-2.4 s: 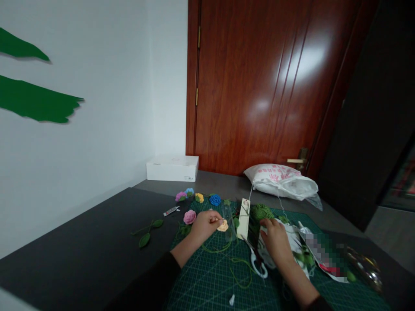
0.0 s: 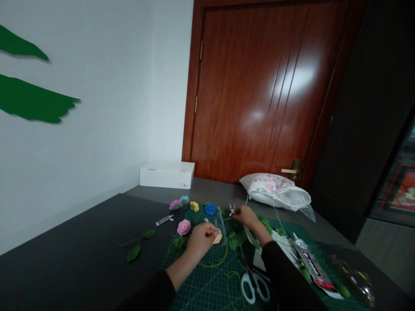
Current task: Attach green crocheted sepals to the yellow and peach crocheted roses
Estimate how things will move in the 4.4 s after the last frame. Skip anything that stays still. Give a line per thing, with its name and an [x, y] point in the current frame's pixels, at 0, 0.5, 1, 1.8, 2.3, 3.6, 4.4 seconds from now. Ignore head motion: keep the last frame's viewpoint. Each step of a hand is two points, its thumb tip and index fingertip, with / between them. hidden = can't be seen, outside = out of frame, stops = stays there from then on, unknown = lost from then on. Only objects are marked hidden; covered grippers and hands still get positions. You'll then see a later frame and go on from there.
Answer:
small black-handled pliers: [234, 212] [253, 198] [239, 205] [255, 178] [254, 185] [242, 188] [241, 196]
green floral wire stem: hidden hidden [228, 206] [240, 175] [242, 175] [236, 184] [232, 185]
long cream cardboard wire packet: [250, 233] [250, 220] stops
left hand: [218, 233]/[218, 234] [223, 227]/[219, 230] [238, 208]/[232, 210] [234, 182]/[238, 180] [237, 186]/[242, 178] [237, 189]/[240, 187] [234, 184]/[237, 186]
right hand: [233, 212]/[234, 207] [255, 192]/[252, 199] [235, 205]/[242, 210] [253, 184]/[243, 179] [252, 189]/[246, 188] [245, 191]/[244, 195] [243, 193]/[232, 217]

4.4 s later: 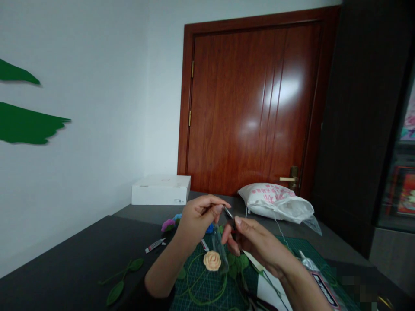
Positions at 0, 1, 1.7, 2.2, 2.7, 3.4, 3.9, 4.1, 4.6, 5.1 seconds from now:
small black-handled pliers: [232, 220] [231, 229] [231, 231] [227, 227] [232, 216] [234, 213] [234, 218] [235, 219] [232, 217] [230, 216]
green floral wire stem: [222, 206] [218, 214] [218, 215] [216, 210] [220, 205] [222, 206] [219, 210] stops
left hand: [223, 206]/[228, 207] [217, 212]/[225, 219] [218, 213]/[229, 223] [215, 209]/[223, 216] [222, 207]/[228, 207] [221, 209]/[221, 213] [218, 212]/[218, 216] stops
right hand: [234, 217]/[223, 247] [231, 224]/[227, 259] [231, 226]/[226, 267] [228, 221]/[228, 254] [230, 217]/[232, 241] [237, 219]/[228, 219] [234, 228]/[225, 210] [239, 229]/[225, 206] [244, 227]/[230, 200] [247, 230]/[233, 197]

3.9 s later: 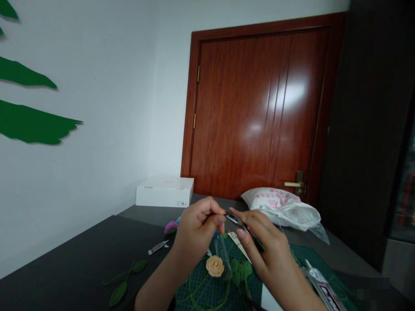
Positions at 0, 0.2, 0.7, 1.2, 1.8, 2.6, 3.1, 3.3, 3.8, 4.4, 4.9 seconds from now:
small black-handled pliers: [239, 223] [240, 224] [237, 221] [235, 221] [234, 230] [234, 234] [239, 224] [238, 224] [239, 226] [241, 230] [242, 229]
green floral wire stem: [224, 214] [225, 213] [225, 214] [225, 213] [228, 212] [230, 212] [231, 214] [230, 215] [230, 220] stops
left hand: [223, 216]/[223, 220] [222, 215]/[223, 220] [223, 215]/[224, 220] [222, 214]/[224, 219] [225, 216]/[226, 219] [231, 213]/[231, 214] [230, 217]/[229, 217] [230, 218]/[229, 219] [230, 221]/[227, 224] [232, 226]/[230, 229] [234, 227]/[225, 230]
right hand: [239, 233]/[230, 215] [244, 234]/[229, 210] [249, 233]/[235, 205] [251, 236]/[238, 201] [240, 242]/[222, 229] [228, 243]/[218, 241] [240, 236]/[228, 229] [244, 237]/[230, 223] [247, 239]/[231, 224] [246, 235]/[237, 232] [248, 233]/[243, 240]

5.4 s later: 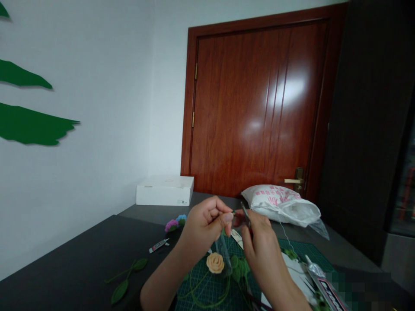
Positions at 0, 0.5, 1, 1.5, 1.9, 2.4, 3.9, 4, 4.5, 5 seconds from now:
peach crocheted rose: [215, 263] [215, 263] [215, 263] [215, 263] [215, 263] [216, 265] [226, 220] [226, 220] [229, 219] [225, 203]
small black-handled pliers: [247, 219] [261, 214] [259, 213] [253, 244] [248, 275] stops
green floral wire stem: [232, 213] [234, 212] [235, 218] [224, 226] [225, 234] [234, 232] [255, 215] [253, 216] [250, 225] [255, 234]
left hand: [233, 213]/[229, 217] [236, 214]/[231, 219] [235, 221]/[233, 228] [227, 221]/[225, 225] [228, 223]/[228, 221] [221, 267]/[220, 254] [232, 220]/[232, 211] [232, 221]/[232, 211] [235, 222]/[233, 210] [232, 211]/[227, 198]
right hand: [245, 225]/[234, 220] [241, 216]/[238, 213] [242, 212]/[240, 218] [240, 271]/[241, 263] [226, 243]/[226, 238] [232, 229]/[230, 238] [249, 216]/[245, 217] [247, 217]/[243, 219] [242, 225]/[240, 228] [242, 222]/[242, 231]

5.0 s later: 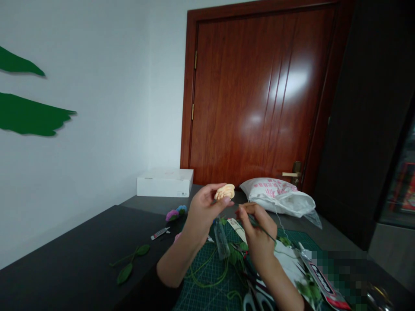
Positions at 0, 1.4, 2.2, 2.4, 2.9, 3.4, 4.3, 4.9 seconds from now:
peach crocheted rose: [225, 192] [206, 180] [221, 193] [217, 190] [207, 184] [210, 186] [227, 199] [229, 197]
green floral wire stem: [253, 220] [231, 210] [240, 207] [239, 204] [238, 203] [243, 203] [242, 208] [243, 211]
left hand: [231, 199]/[226, 187] [204, 181]/[203, 184] [226, 198]/[220, 187] [220, 189]/[217, 183] [205, 184]/[208, 179] [209, 187]/[207, 179] [229, 197]/[229, 196] [230, 203]/[233, 196]
right hand: [241, 209]/[240, 218] [232, 210]/[229, 218] [240, 206]/[239, 217] [244, 204]/[241, 211] [245, 211]/[243, 213] [249, 198]/[243, 214] [250, 212]/[242, 213] [246, 222]/[244, 221]

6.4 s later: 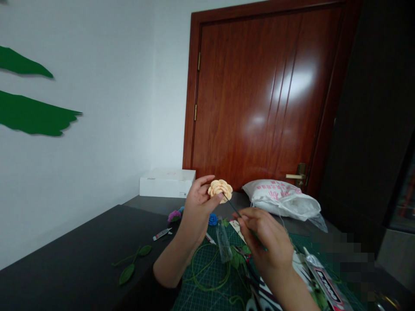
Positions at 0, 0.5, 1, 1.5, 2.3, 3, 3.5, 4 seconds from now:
peach crocheted rose: [220, 190] [218, 188] [222, 194] [219, 188] [216, 185] [218, 185] [220, 191] [212, 188]
left hand: [226, 194]/[216, 177] [222, 191]/[218, 182] [225, 193]/[227, 190] [215, 195]/[218, 188] [214, 192]/[213, 185] [218, 191]/[215, 182] [214, 199]/[219, 193] [215, 186]/[213, 183]
right hand: [241, 224]/[238, 231] [249, 215]/[248, 220] [250, 215]/[247, 217] [236, 213]/[233, 222] [235, 211]/[230, 220] [237, 214]/[235, 219] [238, 212]/[233, 215] [235, 218]/[232, 228]

